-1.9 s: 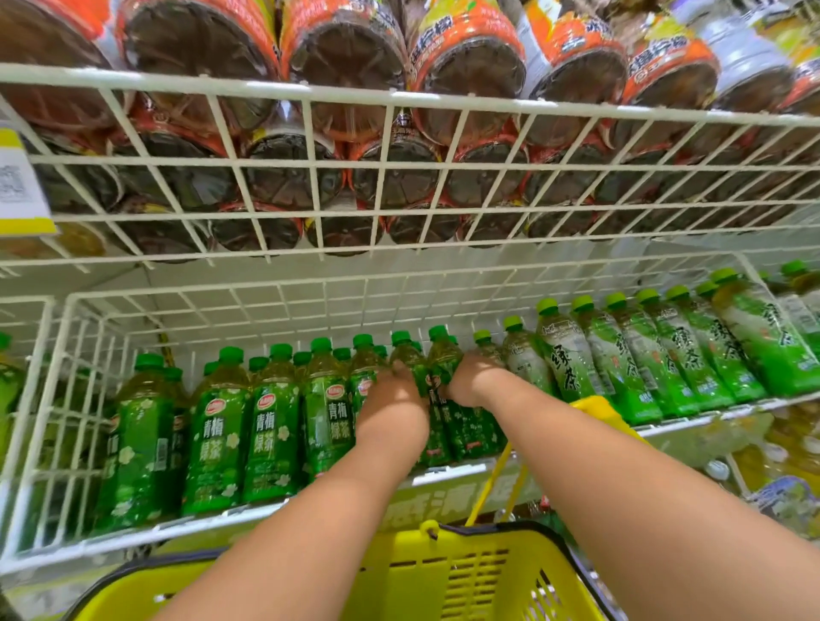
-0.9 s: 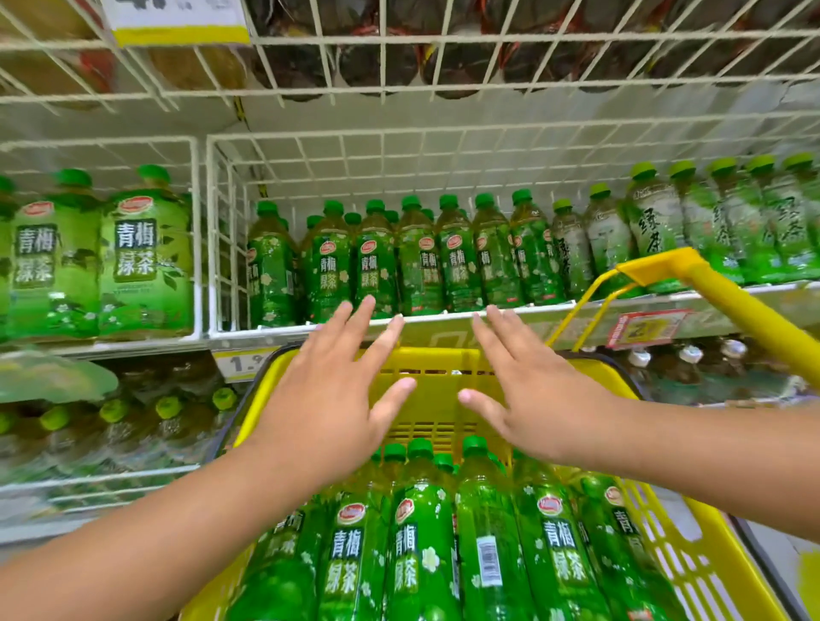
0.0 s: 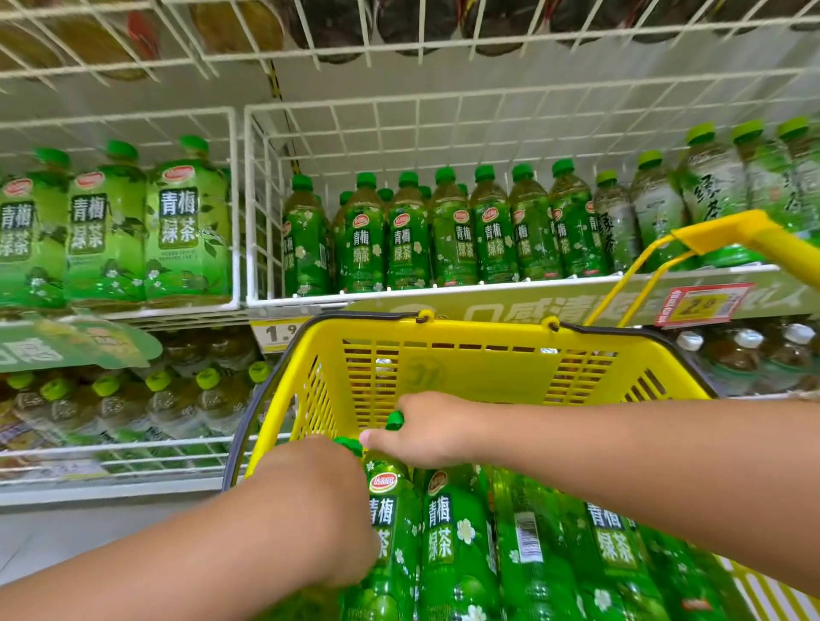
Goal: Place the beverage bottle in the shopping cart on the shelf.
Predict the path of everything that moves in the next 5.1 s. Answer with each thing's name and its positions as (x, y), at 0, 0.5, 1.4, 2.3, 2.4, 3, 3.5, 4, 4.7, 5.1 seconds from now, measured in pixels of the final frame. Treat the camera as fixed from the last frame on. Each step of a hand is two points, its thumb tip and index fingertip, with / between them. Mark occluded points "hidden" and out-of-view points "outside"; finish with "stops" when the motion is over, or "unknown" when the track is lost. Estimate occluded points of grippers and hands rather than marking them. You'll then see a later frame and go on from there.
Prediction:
green plum tea bottle: (320, 551) (314, 549) (401, 390) (367, 190) (346, 198) (335, 229) stops
green plum tea bottle: (384, 525) (408, 515) (472, 444) (629, 174) (621, 181) (618, 222) stops
left hand: (366, 514)/(330, 489) (365, 504)/(333, 496) (425, 397)/(390, 359) (383, 181)/(334, 163) (365, 187)/(321, 179) (351, 236)/(309, 212) (351, 237)/(299, 227) (406, 293)/(368, 234) (488, 446)/(456, 348) (501, 510)/(444, 415)
right hand: (358, 437)/(401, 415) (387, 441)/(417, 395) (463, 469)/(458, 363) (599, 142)/(637, 113) (591, 148)/(632, 121) (601, 200)/(625, 187) (594, 204)/(627, 187) (561, 221)/(590, 172) (515, 404)/(520, 328) (482, 468)/(501, 403)

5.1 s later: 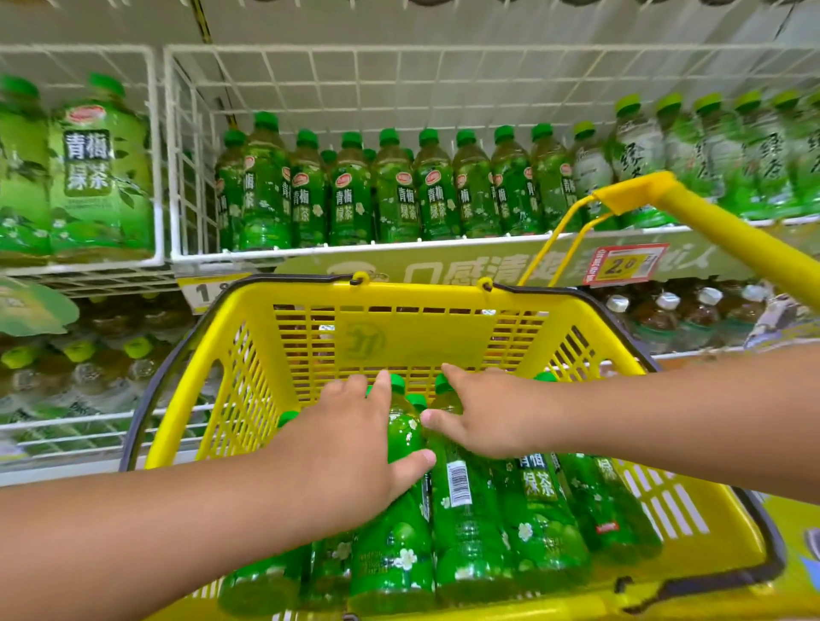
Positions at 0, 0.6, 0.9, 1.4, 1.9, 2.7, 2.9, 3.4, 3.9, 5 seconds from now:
green plum tea bottle: (395, 499) (396, 451) (372, 382) (240, 207) (213, 176) (220, 177) (214, 171) (206, 164) stops
green plum tea bottle: (464, 493) (462, 444) (440, 413) (373, 190) (335, 159) (330, 200) (329, 196) (324, 187) stops
green plum tea bottle: (333, 557) (333, 557) (333, 557) (333, 557) (333, 557) (333, 557) (333, 557) (333, 557) (333, 557) (374, 393)
green plum tea bottle: (538, 493) (538, 493) (538, 493) (538, 493) (538, 493) (538, 493) (538, 493) (538, 493) (538, 493) (504, 418)
left hand: (430, 449)/(380, 367) (425, 415)/(376, 374) (396, 329)/(349, 262) (251, 149)/(177, 118) (231, 139)/(157, 113) (244, 153)/(185, 122) (240, 156)/(192, 122) (326, 267)/(298, 208) (428, 425)/(396, 332) (413, 423)/(362, 401)
right hand: (416, 415)/(439, 357) (412, 417)/(448, 340) (392, 431)/(413, 326) (323, 138)/(381, 83) (295, 104)/(359, 89) (294, 158)/(347, 141) (292, 147)/(354, 132) (381, 256)/(403, 194) (443, 396)/(453, 312) (473, 409)/(535, 344)

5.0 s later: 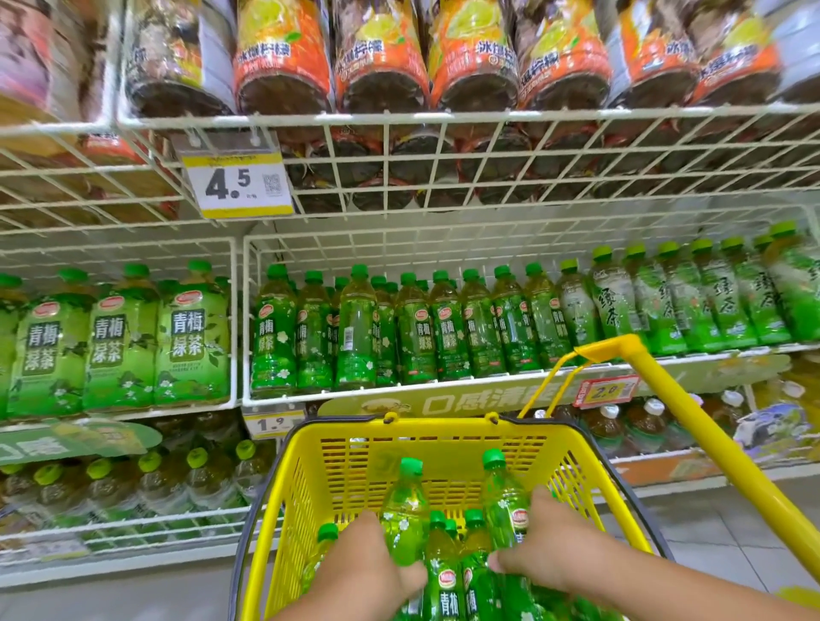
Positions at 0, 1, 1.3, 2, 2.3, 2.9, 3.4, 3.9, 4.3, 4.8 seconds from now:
green plum tea bottle: (405, 531) (391, 316) (396, 321) stops
green plum tea bottle: (510, 531) (438, 314) (437, 322) (439, 323) (437, 322) (438, 312) stops
green plum tea bottle: (442, 576) (442, 576) (442, 576) (442, 576) (442, 576) (442, 576) (442, 576) (442, 576) (432, 601) (442, 581)
green plum tea bottle: (576, 599) (576, 599) (576, 599) (576, 599) (576, 599) (576, 599) (576, 599) (576, 599) (566, 583) (564, 579)
left hand: (436, 559)/(393, 530) (411, 315)/(370, 309) (409, 321)/(362, 297) (410, 319)/(392, 336) (405, 333)/(382, 310) (412, 429)/(396, 372) (463, 528)/(444, 454) (461, 564)/(435, 497) (462, 577)/(412, 538) (467, 553)/(419, 503)
right hand: (482, 547)/(532, 478) (416, 319)/(458, 284) (423, 328)/(458, 297) (423, 324)/(457, 312) (421, 325)/(456, 306) (423, 423)/(448, 361) (480, 512)/(494, 435) (528, 556)/(567, 517) (530, 567)/(567, 518) (544, 565)/(562, 548)

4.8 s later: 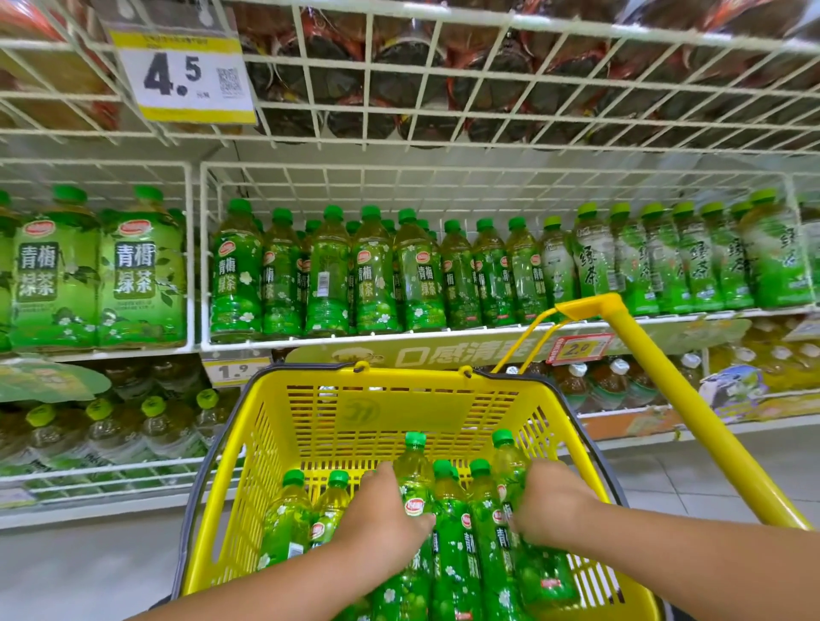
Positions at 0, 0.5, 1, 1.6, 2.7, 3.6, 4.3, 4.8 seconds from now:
green plum tea bottle: (410, 525) (457, 331) (467, 250) (460, 270) (453, 263) stops
green plum tea bottle: (529, 522) (538, 341) (520, 238) (496, 270) (491, 261) stops
green plum tea bottle: (287, 528) (287, 528) (287, 528) (287, 528) (287, 528) (287, 528) (289, 536) (324, 445)
green plum tea bottle: (493, 544) (493, 544) (493, 544) (493, 544) (493, 544) (493, 544) (497, 538) (498, 475)
left hand: (436, 500)/(389, 453) (474, 324)/(419, 279) (487, 242)/(445, 233) (479, 261)/(429, 238) (392, 370)/(361, 330) (342, 521)/(300, 464) (300, 550)/(276, 516) (343, 454)/(301, 421)
right hand: (509, 510)/(528, 495) (507, 361)/(518, 313) (495, 248)/(517, 235) (484, 273)/(508, 247) (461, 377)/(482, 319) (469, 490)/(489, 437) (484, 543)/(518, 525) (487, 483)/(513, 469)

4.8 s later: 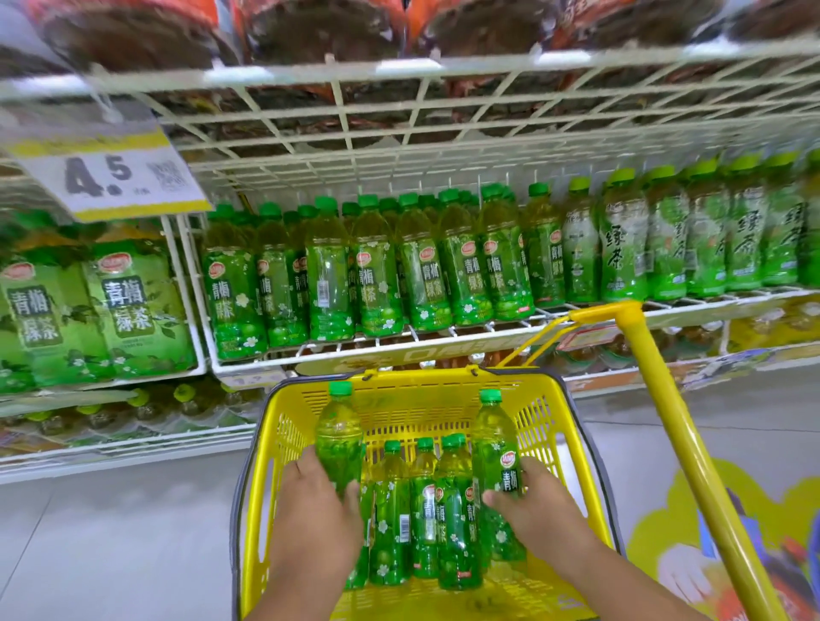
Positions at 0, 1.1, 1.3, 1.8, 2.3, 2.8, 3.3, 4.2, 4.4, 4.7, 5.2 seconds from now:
green plum tea bottle: (338, 461) (524, 240) (546, 229) (551, 242) (539, 245) stops
green plum tea bottle: (497, 476) (614, 237) (611, 228) (587, 244) stops
green plum tea bottle: (360, 525) (360, 525) (360, 525) (360, 525) (360, 525) (360, 525) (360, 525) (360, 525) (360, 525) (353, 498) (317, 422)
green plum tea bottle: (457, 515) (457, 515) (457, 515) (457, 515) (457, 515) (457, 515) (457, 515) (457, 515) (457, 515) (457, 511) (414, 442)
left hand: (356, 477)/(316, 444) (539, 249)/(494, 257) (561, 240)/(509, 220) (567, 251)/(518, 237) (568, 262)/(519, 239) (513, 295)/(482, 248) (429, 372)/(393, 319) (368, 504)/(327, 466) (371, 512)/(326, 478) (367, 524)/(337, 510) (357, 446)/(314, 428)
right hand: (486, 491)/(512, 469) (597, 244)/(613, 244) (599, 234)/(616, 229) (574, 266)/(594, 256) (592, 270)/(592, 264) (564, 276)/(581, 262) (477, 374)/(492, 314) (442, 490)/(471, 436) (438, 516)/(470, 452) (441, 520)/(459, 512) (394, 458)/(415, 445)

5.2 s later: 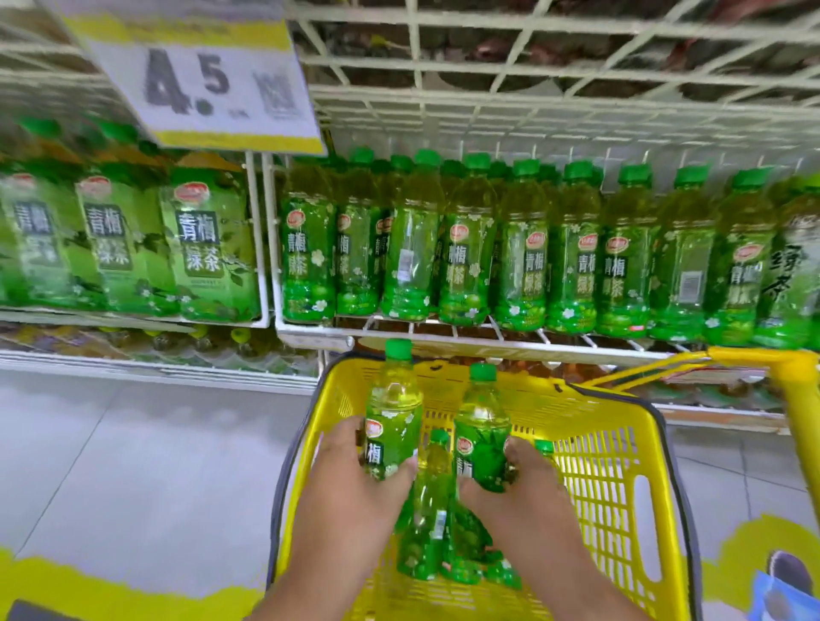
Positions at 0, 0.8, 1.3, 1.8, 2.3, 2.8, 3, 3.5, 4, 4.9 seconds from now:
green plum tea bottle: (392, 433) (361, 234) (376, 238) stops
green plum tea bottle: (478, 455) (440, 249) (443, 246) (435, 243) stops
green plum tea bottle: (428, 508) (428, 508) (428, 508) (428, 508) (428, 508) (428, 508) (424, 499) (401, 503) (463, 404) (488, 247)
green plum tea bottle: (467, 510) (467, 510) (467, 510) (467, 510) (467, 510) (467, 510) (467, 507) (444, 508) (537, 423) (567, 248)
left hand: (419, 451)/(373, 416) (390, 253)/(321, 230) (402, 296)/(343, 226) (435, 419)/(408, 348) (449, 488)/(427, 424) (445, 510)/(419, 446) (445, 513)/(409, 469) (421, 513)/(398, 500) (511, 424)/(474, 393) (521, 266)/(466, 236)
right hand: (457, 472)/(481, 462) (417, 259)/(460, 248) (419, 283)/(484, 229) (471, 432)/(514, 363) (464, 503)/(491, 440) (454, 518)/(491, 469) (451, 508)/(486, 495) (435, 516)/(474, 502) (513, 437)/(547, 412) (543, 266)/(587, 254)

